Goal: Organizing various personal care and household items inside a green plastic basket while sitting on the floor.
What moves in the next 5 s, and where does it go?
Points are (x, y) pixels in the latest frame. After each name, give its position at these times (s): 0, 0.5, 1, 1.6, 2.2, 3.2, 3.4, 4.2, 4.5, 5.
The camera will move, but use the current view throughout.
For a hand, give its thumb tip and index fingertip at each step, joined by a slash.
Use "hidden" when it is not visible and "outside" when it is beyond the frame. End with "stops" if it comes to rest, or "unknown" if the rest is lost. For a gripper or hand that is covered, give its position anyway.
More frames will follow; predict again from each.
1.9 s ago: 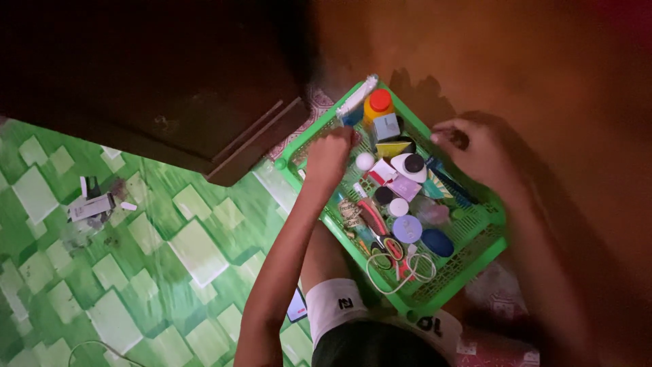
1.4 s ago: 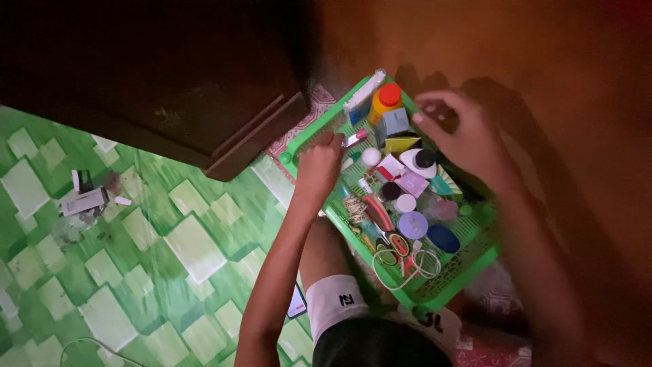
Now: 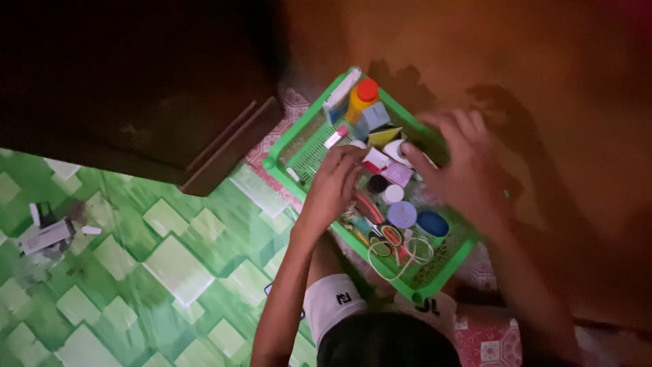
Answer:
bottle with round white cap: (358, 146) (360, 151) (341, 156) (336, 177) (345, 175) hidden hidden (347, 177) stops
red and white box: (375, 160) (375, 160) hidden hidden (365, 148) (363, 151) (355, 147) (351, 138) stops
light pink box: (397, 173) (397, 173) hidden hidden hidden hidden hidden (370, 155) stops
small bottle with black cap: (377, 185) (377, 185) (377, 185) (377, 185) (377, 185) (377, 185) (377, 185) (377, 185) (377, 178) (379, 165)
left hand: (359, 170)/(365, 150) (345, 172)/(360, 148) (345, 165)/(342, 144) (342, 189)/(335, 166) (353, 188)/(345, 162) (362, 173)/(346, 137) (357, 164)/(343, 142) (369, 171)/(353, 151) (382, 166)/(355, 145) (373, 163)/(347, 142)
right hand: (407, 148)/(423, 116) (416, 204)/(415, 187) (377, 180)/(381, 172) (361, 160)/(365, 152) (381, 169)/(378, 164) (393, 175)/(395, 165) (387, 170)/(387, 161) (393, 178)/(387, 166) (381, 193)/(394, 182) (376, 181)/(392, 169)

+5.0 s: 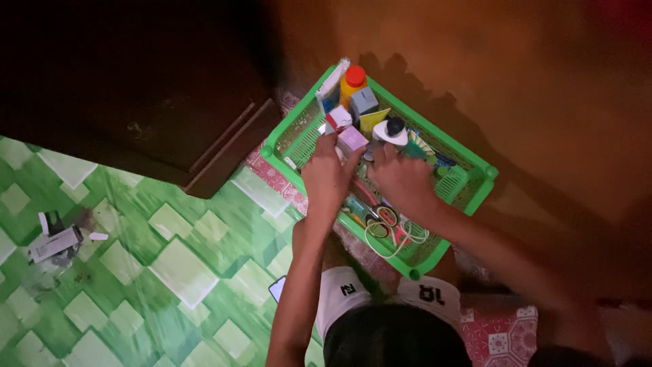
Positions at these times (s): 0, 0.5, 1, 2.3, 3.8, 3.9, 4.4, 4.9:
bottle with round white cap: (339, 165) (338, 167) hidden hidden (376, 171) (375, 172) stops
small bottle with flat white cap: (385, 175) (386, 169) (388, 160) (393, 158) stops
left hand: (363, 150)/(338, 132) (353, 165)/(338, 148) (351, 163)/(343, 155) (386, 181)/(386, 161) (380, 180)/(372, 164) (378, 183)/(367, 167) (384, 200)/(382, 192) (352, 185)/(349, 182)
right hand: (369, 169)/(383, 156) (388, 183)/(402, 175) (383, 173)/(397, 158) (433, 191)/(443, 173) (422, 197)/(437, 185) (423, 197)/(438, 185) (427, 204)/(446, 195) (420, 215)/(435, 199)

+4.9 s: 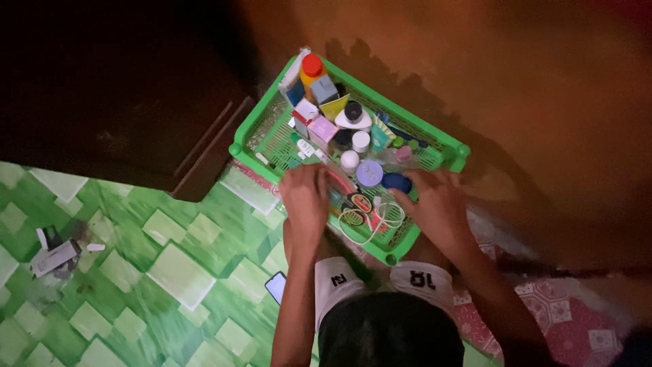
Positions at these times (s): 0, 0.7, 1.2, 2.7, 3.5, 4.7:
small white tube with green cap: (303, 145) hidden hidden (275, 104) (289, 121) (288, 115)
left hand: (323, 171)/(321, 169) (310, 152)/(291, 134) (292, 142)/(289, 136) (283, 113)/(270, 101) (295, 142)/(285, 129) (289, 128)/(286, 125)
right hand: (393, 194)/(407, 177) (358, 215)/(367, 198) (366, 219)/(372, 205) (371, 225)/(375, 214) stops

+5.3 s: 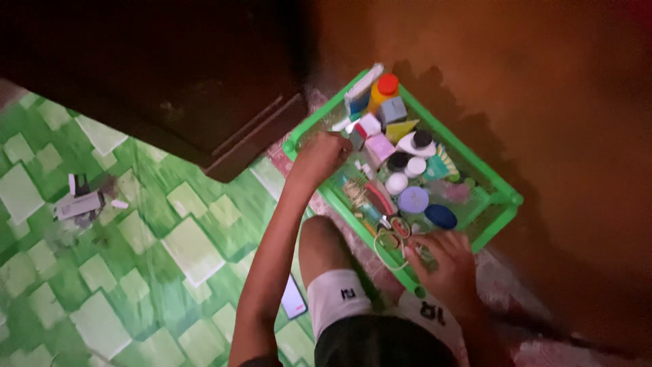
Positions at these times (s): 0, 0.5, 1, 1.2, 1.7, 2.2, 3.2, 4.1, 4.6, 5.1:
teal stick wrapped in beige bands: (354, 193) (354, 193) (354, 193) (354, 193) (354, 189) (350, 132) (316, 136) (337, 114) (340, 128) (336, 135)
left hand: (340, 154)/(345, 152) (337, 147)/(334, 144) (309, 156)/(307, 156) (327, 161)/(341, 159) (330, 147)/(344, 137) (335, 149)/(340, 139) (347, 173)/(346, 175) (344, 163)/(347, 157) (347, 166)/(347, 159) (338, 172)/(324, 161)
right hand: (407, 248)/(412, 238) (407, 246)/(413, 237) (401, 243)/(407, 225) (368, 217)/(372, 184) (361, 202)/(366, 183) (345, 151)/(363, 119) (332, 128)/(322, 115) (341, 133)/(347, 108) (343, 146)/(351, 125) (347, 153)/(348, 148)

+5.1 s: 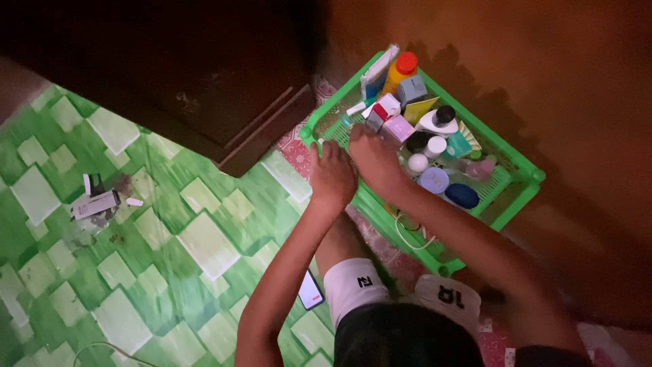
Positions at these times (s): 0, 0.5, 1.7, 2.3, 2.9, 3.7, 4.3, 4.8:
black and yellow scissors: (406, 207) (404, 208) (475, 212) (520, 208) (443, 220) (426, 219) (424, 222) (426, 226)
looped white cord: (413, 234) (413, 234) (413, 234) (413, 234) (461, 239) (466, 234) stops
coral red comb with holes: (407, 188) (407, 188) (436, 215) (466, 218) (470, 246) (465, 255) (463, 257) (465, 261)
left hand: (353, 163)/(338, 153) (376, 159)/(372, 158) (398, 196)/(402, 194) (401, 213)/(414, 197) (427, 231)/(415, 192) (417, 225)/(421, 214) (417, 230)/(416, 222) (418, 232)/(418, 224)
right hand: (363, 143)/(364, 139) (411, 195)/(420, 193) (479, 224)/(491, 212) (512, 220)/(525, 201) (449, 231)/(455, 218) (459, 205)/(473, 193) (455, 207)/(471, 193) (493, 175)/(501, 151)

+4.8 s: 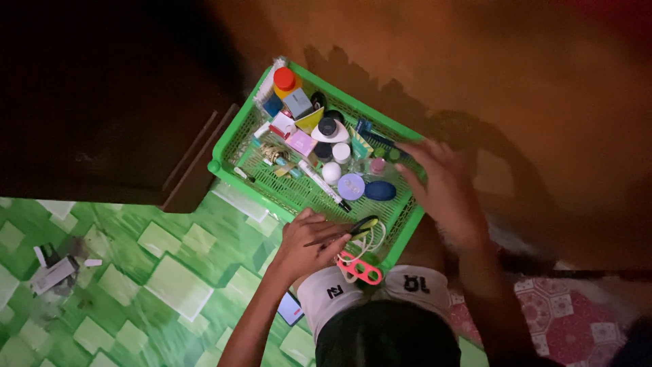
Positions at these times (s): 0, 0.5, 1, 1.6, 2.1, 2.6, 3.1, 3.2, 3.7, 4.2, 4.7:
coral red comb with holes: (360, 268) (359, 268) (359, 269) (350, 277) stops
pair of clear bottles with green caps: (387, 154) (382, 156) (410, 166) (391, 188) (375, 205) stops
clear bottle with pink cap: (376, 166) (376, 166) (376, 166) (376, 166) (382, 162) (393, 161) stops
teal and yellow squeeze tube: (360, 145) (360, 145) (360, 145) (360, 145) (360, 145) (360, 145) (366, 127) (366, 129) (361, 144) (362, 152) (362, 152)
left hand: (346, 238)/(347, 230) (347, 238)/(347, 230) (345, 240)/(343, 235) (339, 249)/(344, 235) stops
right hand: (398, 168)/(399, 143) (388, 164)/(379, 149) (427, 181)/(424, 160) (393, 231)/(371, 206) (385, 179)/(392, 157) (390, 182)/(403, 156) (369, 105)/(378, 80) (369, 107)/(373, 92) (367, 137)/(372, 132) (377, 172)/(382, 154) (394, 213)/(398, 195)

